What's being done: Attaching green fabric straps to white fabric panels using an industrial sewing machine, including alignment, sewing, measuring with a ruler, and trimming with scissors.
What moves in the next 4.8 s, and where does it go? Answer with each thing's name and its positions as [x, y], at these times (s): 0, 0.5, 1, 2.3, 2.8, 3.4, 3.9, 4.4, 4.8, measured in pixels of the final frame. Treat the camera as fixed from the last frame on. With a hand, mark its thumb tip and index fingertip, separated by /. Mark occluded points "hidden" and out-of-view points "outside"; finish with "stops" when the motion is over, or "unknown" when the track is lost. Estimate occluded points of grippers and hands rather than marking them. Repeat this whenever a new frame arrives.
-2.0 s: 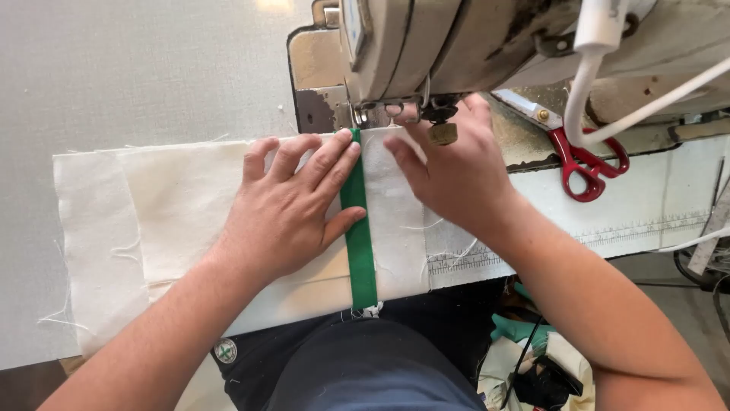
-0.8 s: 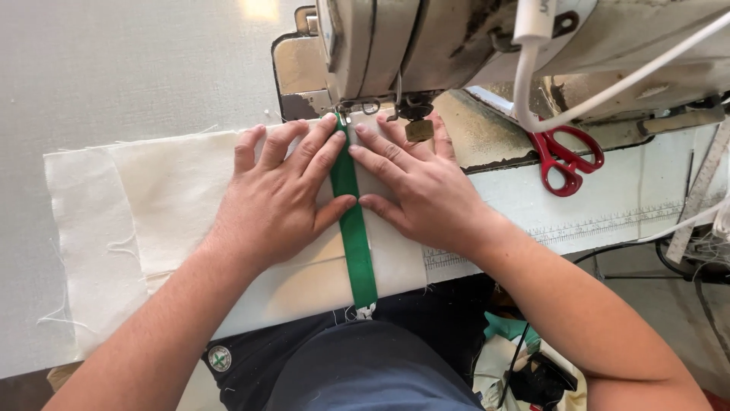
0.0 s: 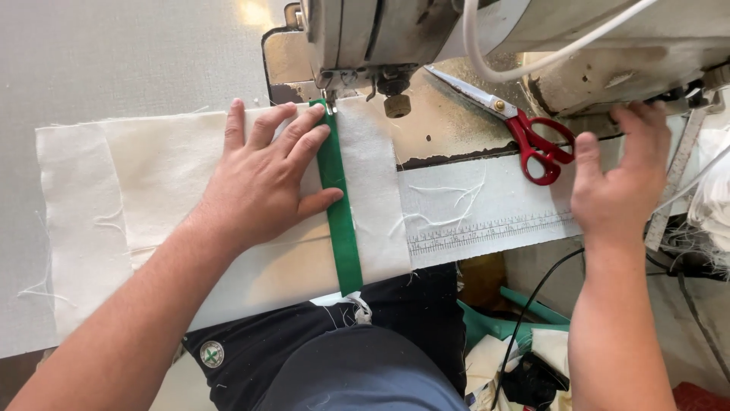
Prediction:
white fabric panel: [222, 217] [221, 219] [226, 223] [234, 234] [225, 232] [228, 233] [226, 232] [224, 227] [218, 216]
green fabric strap: [339, 205] [335, 208] [336, 203] [332, 204] [335, 205] [338, 211] [342, 222] [338, 202] [336, 188]
left hand: [341, 195]/[324, 129] [339, 202]/[324, 134] [326, 175]/[318, 184] [126, 114]/[131, 88] [317, 176]/[320, 147] [330, 188]/[326, 143] [343, 202]/[328, 142] [344, 209]/[338, 141] [341, 193]/[326, 132]
right hand: [585, 131]/[614, 111] [603, 132]/[614, 111] [440, 219]/[441, 194] [335, 249]/[328, 218] [365, 288]/[367, 253] [371, 270]/[336, 260] [356, 287]/[341, 268] [352, 283]/[352, 241] [349, 261]/[346, 215]

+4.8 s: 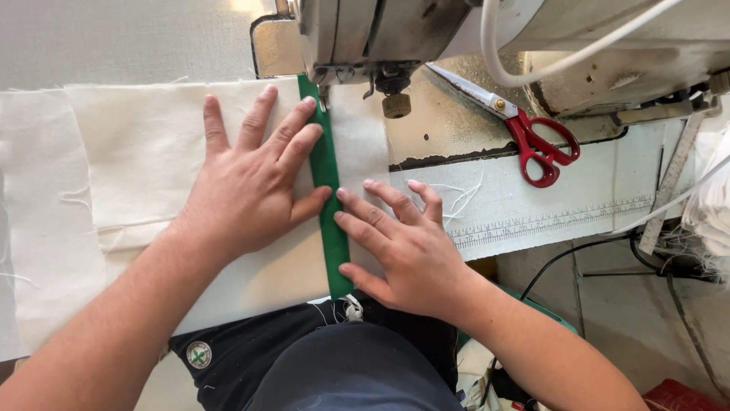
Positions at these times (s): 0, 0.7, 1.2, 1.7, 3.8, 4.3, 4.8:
white fabric panel: [200, 217] [198, 207] [197, 204] [193, 168] [187, 133] [188, 135] [188, 140]
green fabric strap: [327, 188] [328, 195] [328, 186] [323, 165] [316, 140] [317, 143] [318, 148]
left hand: [332, 193]/[317, 128] [323, 192]/[314, 135] [329, 200]/[318, 139] [324, 164]/[311, 94] [324, 164]/[307, 94] [325, 173]/[309, 98] [329, 174]/[312, 97]
right hand: [340, 265]/[337, 217] [336, 272]/[336, 233] [337, 272]/[334, 228] [331, 243]/[327, 191] unknown

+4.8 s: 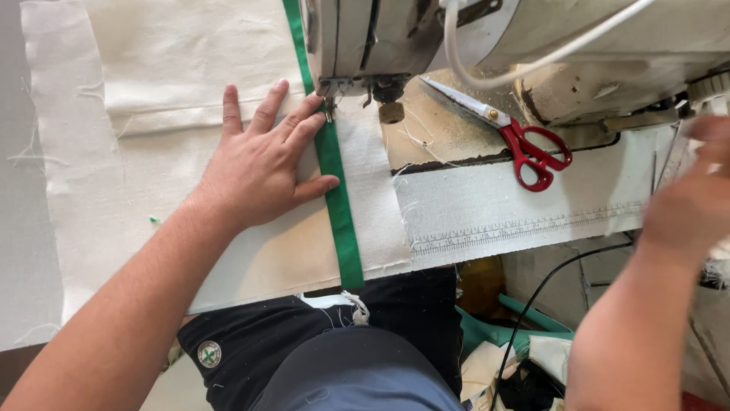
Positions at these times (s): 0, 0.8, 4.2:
white fabric panel: [214, 151] [213, 142] [202, 141]
green fabric strap: [330, 158] [329, 154] [326, 197]
left hand: [339, 181]/[324, 112] [340, 184]/[326, 117] [219, 261]/[215, 263]
right hand: [725, 137]/[685, 126] [357, 267]/[346, 218] [660, 295]/[650, 297]

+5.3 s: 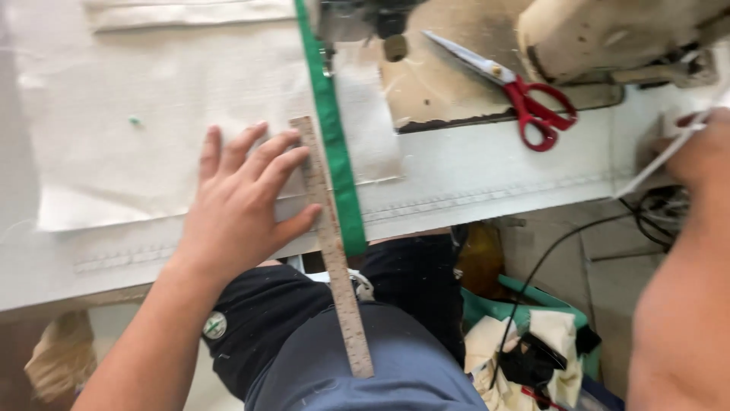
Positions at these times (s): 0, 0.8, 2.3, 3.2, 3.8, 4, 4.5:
green fabric strap: [332, 131] [332, 131] [332, 131] [332, 131] [332, 131] [332, 131] [346, 161]
metal ruler: [332, 248] [330, 246] [328, 256] [329, 255] [336, 236] [394, 219] [478, 83]
thin marking pen: hidden hidden [335, 105] [449, 68] [491, 136] [491, 136] hidden
left hand: [318, 208]/[305, 155] [329, 209]/[314, 158] [328, 215]/[323, 165] [328, 214]/[324, 159] [385, 303]/[382, 312] [398, 316]/[379, 321] [364, 280]/[358, 283]

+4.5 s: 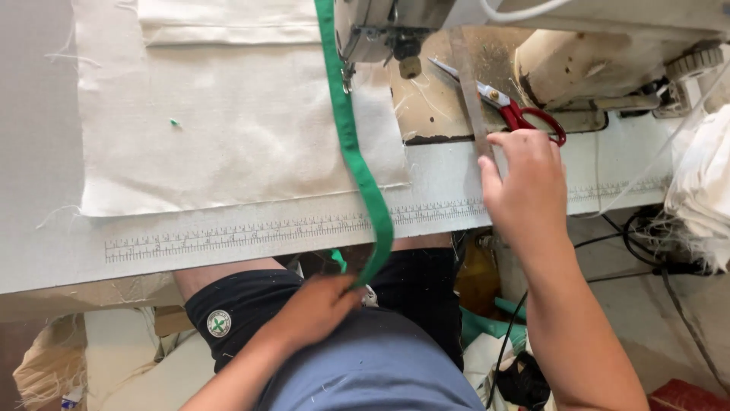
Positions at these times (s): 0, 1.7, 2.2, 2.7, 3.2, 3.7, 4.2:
green fabric strap: [359, 171] [274, 77] [318, 140] [314, 140] [313, 164] [315, 154] [330, 150]
metal ruler: [474, 108] [463, 126] stops
right hand: [480, 168]/[477, 152] [338, 185]/[332, 191] [344, 194]/[333, 197] [336, 214]/[320, 196] [361, 206]/[333, 172] [317, 232]/[307, 223] [336, 241]/[321, 228]

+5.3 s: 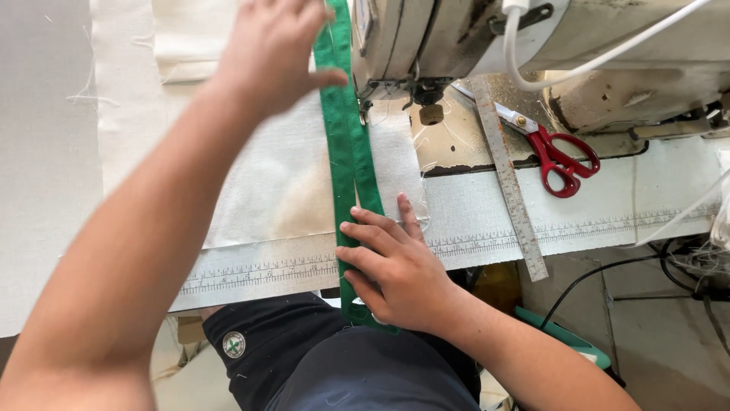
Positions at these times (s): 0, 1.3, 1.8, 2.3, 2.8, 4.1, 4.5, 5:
green fabric strap: [344, 200] [345, 246] [345, 248] [344, 247] [345, 245] [344, 251] [344, 249] [337, 247]
metal ruler: [509, 180] [509, 180] [509, 180] [509, 180] [509, 180] [509, 180] [509, 180] [477, 194]
thin marking pen: hidden hidden [490, 171] [530, 150] [363, 163] [398, 163] [619, 196] [633, 184]
right hand: [346, 271]/[339, 256] [509, 170]/[510, 157] [498, 181]/[496, 175] [513, 158]/[504, 154] [365, 163]/[359, 162] [391, 165]/[389, 161] [623, 210]/[625, 183] [467, 273]/[485, 269]

